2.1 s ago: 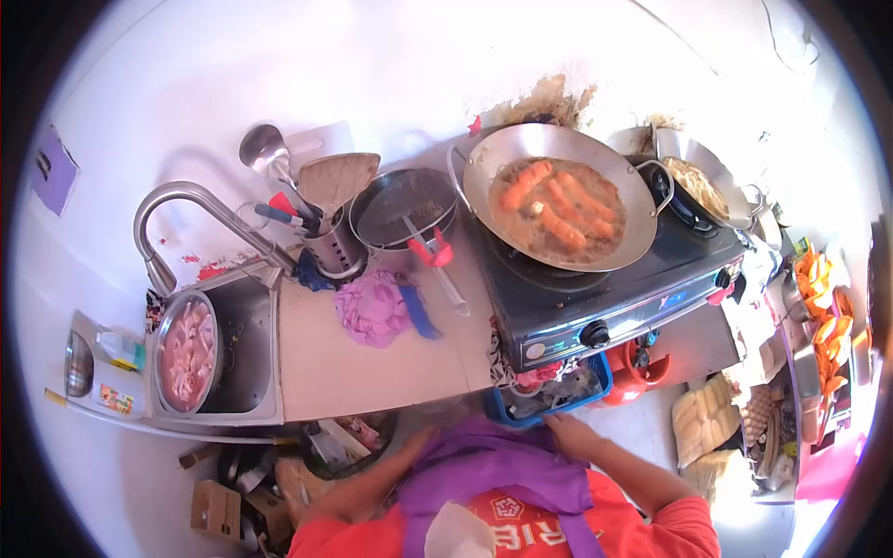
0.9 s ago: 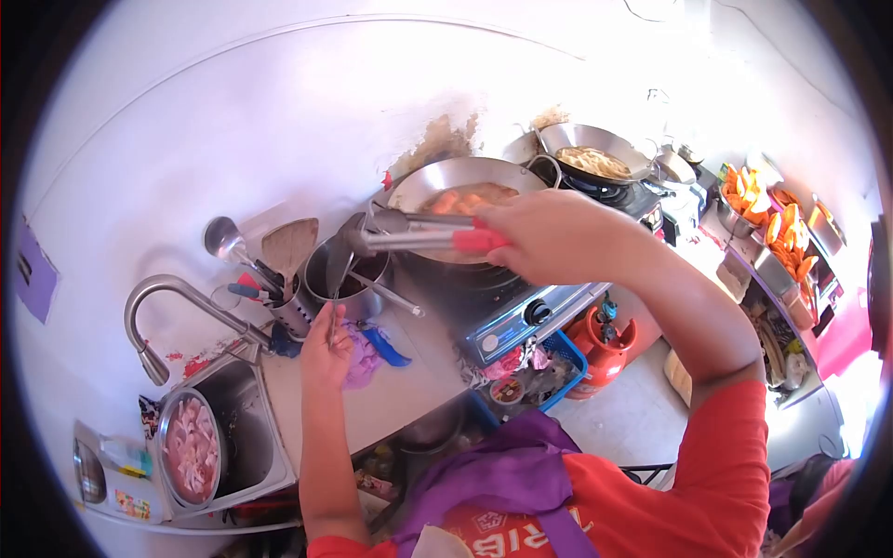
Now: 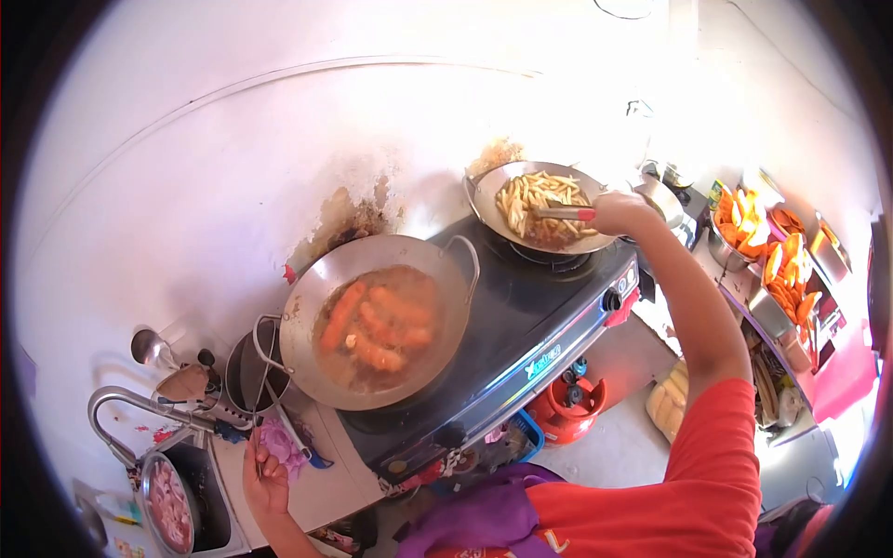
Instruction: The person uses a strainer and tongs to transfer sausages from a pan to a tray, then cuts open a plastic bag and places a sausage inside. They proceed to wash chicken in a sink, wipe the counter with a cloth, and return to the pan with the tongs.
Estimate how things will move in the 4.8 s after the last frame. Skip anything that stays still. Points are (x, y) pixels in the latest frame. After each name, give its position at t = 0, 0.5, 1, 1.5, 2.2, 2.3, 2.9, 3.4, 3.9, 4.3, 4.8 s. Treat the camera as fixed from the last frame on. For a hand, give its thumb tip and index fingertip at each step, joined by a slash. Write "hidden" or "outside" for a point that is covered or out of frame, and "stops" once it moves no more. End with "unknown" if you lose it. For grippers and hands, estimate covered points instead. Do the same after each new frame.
metal tongs with red handle: (561, 213) (564, 217) (571, 209) (568, 213) (501, 225) (468, 274) (438, 293) (428, 258) (451, 249) (432, 316) (444, 253)
round wire mesh strainer: (255, 371) (253, 373) (255, 370) (258, 367) (220, 350) (226, 344) (279, 339) (339, 312) (326, 321) (313, 321) (329, 323)
fried orange sausage: (399, 306) (399, 306) (399, 306) (399, 306) (399, 306) (399, 306) (393, 308) (347, 271) (321, 320) (309, 319) (323, 324)
fried orange sausage: (389, 329) (389, 329) (389, 329) (389, 329) (389, 329) (389, 329) (389, 329) (386, 332) (383, 334) (381, 336) (345, 265)
left hand: (244, 445)/(256, 428) (248, 438)/(259, 423) (250, 439)/(260, 424) (270, 455)/(251, 434) (257, 490)/(243, 464) (261, 491)/(248, 463) (284, 490)/(277, 456) (318, 455)/(321, 424) (306, 450)/(314, 425) (296, 457)/(301, 429) (308, 453)/(313, 425)
right hand: (599, 222)/(602, 220) (613, 231)/(615, 225) (612, 221)/(615, 220) (613, 226)/(619, 221) (568, 281)/(551, 233) (520, 326)/(505, 290) (453, 340)/(462, 308) (448, 329)/(467, 300) (472, 333)/(483, 292) (450, 367)/(467, 341) (473, 324)/(478, 288)

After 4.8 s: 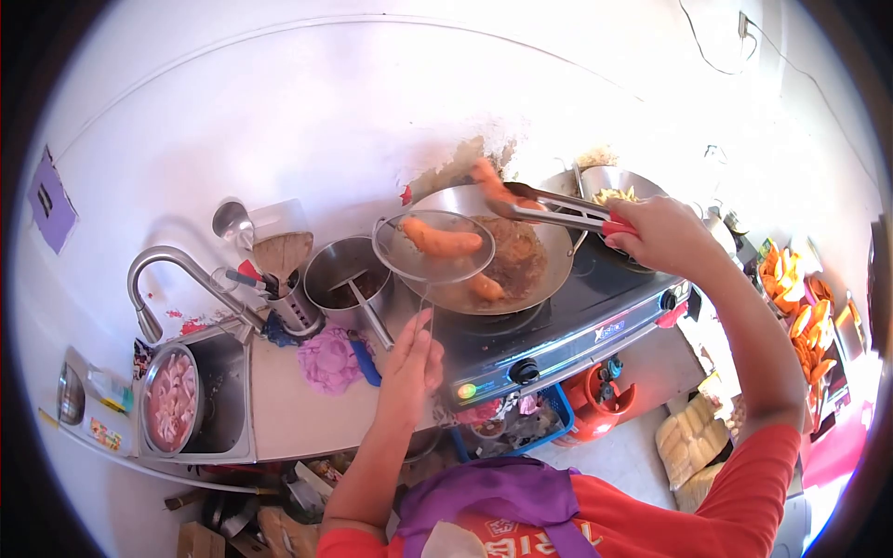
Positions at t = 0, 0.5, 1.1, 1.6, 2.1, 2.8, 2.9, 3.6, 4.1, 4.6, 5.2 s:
metal tongs with red handle: (561, 211) (547, 196) (548, 254) (548, 201) (566, 207) (537, 222) (537, 219) (525, 237) (554, 238) (526, 215) (541, 229)
round wire mesh strainer: (434, 247) (443, 241) (433, 238) (449, 248) (441, 245) (435, 254) (437, 255) (453, 252) (432, 247) (434, 250) (436, 242)
fried orange sausage: (441, 240) (445, 247) (432, 242) (454, 252) (448, 249) (433, 258) (435, 260) (459, 254) (444, 247) (448, 251) (451, 244)
fried orange sausage: (494, 188) (453, 230) (440, 223) (462, 235) (456, 231) (443, 240) (445, 242) (467, 239) (455, 233) (459, 234) (460, 228)
brown fried meat patty: (509, 233) (509, 233) (509, 233) (509, 233) (509, 233) (514, 220) (516, 216) (481, 234) (464, 233) (459, 228) (448, 225)
left hand: (425, 333)/(430, 313) (430, 323)/(434, 302) (418, 325)/(421, 301) (435, 332)/(438, 310) (429, 339)/(433, 313) (416, 352)/(418, 325) (417, 351)/(419, 325) (436, 338)/(441, 314) (412, 335)/(418, 312) stops
right hand: (615, 240)/(618, 219) (605, 223)/(607, 194) (603, 266)/(586, 245) (603, 226)/(602, 203) (618, 235)/(613, 203) (579, 240)/(563, 215) (583, 237)/(567, 214) (589, 270)/(587, 234) (615, 279)/(612, 230) (600, 253)/(599, 219) (611, 262)/(609, 225)

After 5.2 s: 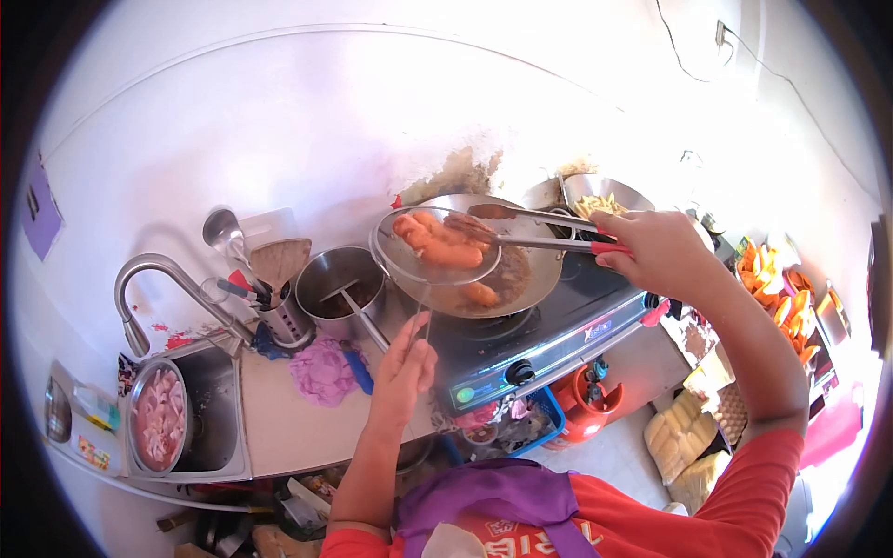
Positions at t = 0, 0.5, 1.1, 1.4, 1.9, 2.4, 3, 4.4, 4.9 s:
metal tongs with red handle: (541, 232) (545, 239) (570, 248) (581, 250) (571, 256) (440, 386) hidden hidden hidden
round wire mesh strainer: (438, 247) (458, 254) (437, 261) (459, 249) (472, 257) outside hidden hidden hidden
fried orange sausage: (445, 251) (464, 260) (441, 267) (443, 260) (457, 268) (276, 466) hidden hidden hidden
fried orange sausage: (453, 236) (476, 242) (452, 247) (453, 240) (464, 250) (261, 448) hidden hidden hidden
brown fried meat patty: (467, 226) (483, 227) (510, 196) (537, 201) (518, 217) (320, 418) hidden hidden hidden
left hand: (422, 343)/(426, 317) (428, 351)/(434, 325) (418, 360)/(420, 334) (459, 344)/(451, 321) (484, 364)/(470, 336) outside unknown
right hand: (607, 259)/(603, 226) (597, 272)/(595, 242) (599, 279)/(589, 282) (614, 273)/(600, 281) (608, 277)/(593, 281) (502, 387)/(488, 383) outside unknown

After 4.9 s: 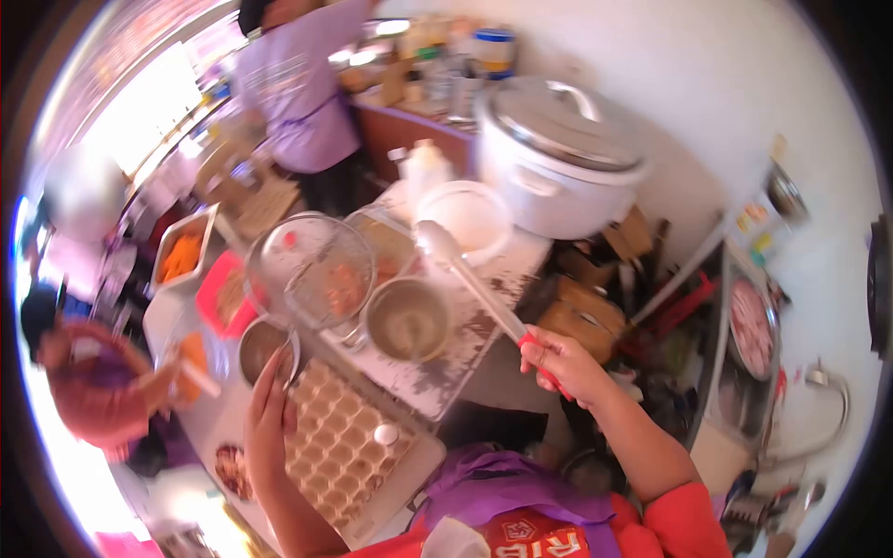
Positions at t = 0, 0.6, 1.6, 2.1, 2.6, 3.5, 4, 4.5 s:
metal tongs with red handle: (488, 300) outside hidden hidden hidden hidden hidden hidden
round wire mesh strainer: (318, 272) (767, 419) hidden hidden hidden hidden hidden hidden
left hand: (278, 385)/(277, 358) (713, 448)/(711, 417) outside outside outside outside outside outside

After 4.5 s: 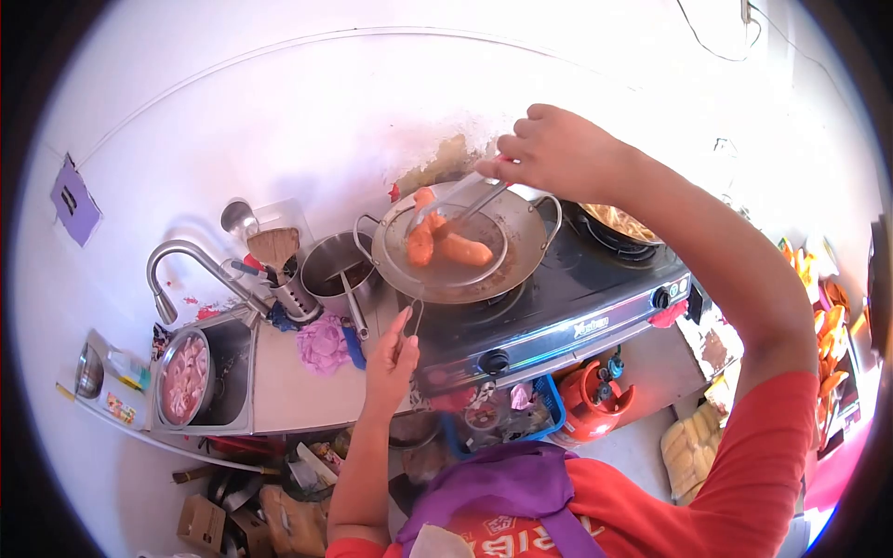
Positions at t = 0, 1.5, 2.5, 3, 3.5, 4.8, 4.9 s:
metal tongs with red handle: (467, 199) (581, 173) (514, 219) (298, 434) (282, 512) hidden hidden
round wire mesh strainer: (446, 246) (433, 229) (333, 319) outside hidden hidden hidden
fried orange sausage: (465, 250) (448, 229) (347, 308) outside hidden hidden hidden
fried orange sausage: (421, 230) (407, 238) (372, 249) outside hidden hidden hidden
left hand: (415, 341)/(407, 312) (406, 322)/(399, 296) (364, 423)/(341, 388) outside unknown
right hand: (528, 162)/(487, 161) (649, 201)/(642, 162) (552, 259)/(531, 266) (371, 421)/(359, 432) (321, 494)/(325, 494) outside outside

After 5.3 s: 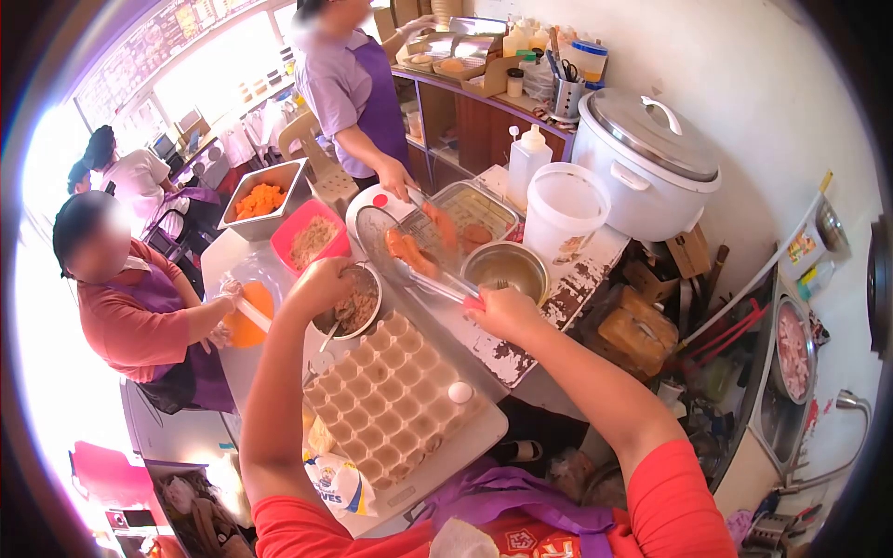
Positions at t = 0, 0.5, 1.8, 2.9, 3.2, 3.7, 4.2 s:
metal tongs with red handle: (446, 285) (453, 271) (558, 308) outside stops
round wire mesh strainer: (382, 244) (376, 243) (463, 269) (792, 491) (806, 499) hidden hidden
left hand: (348, 278)/(352, 265) (336, 281)/(340, 269) (370, 379)/(361, 342) (771, 460)/(775, 455) (776, 486)/(779, 477) (714, 542)/(715, 557) (696, 526)/(700, 533)
right hand: (468, 313)/(482, 300) (475, 296)/(490, 282) (578, 372)/(581, 356) unknown

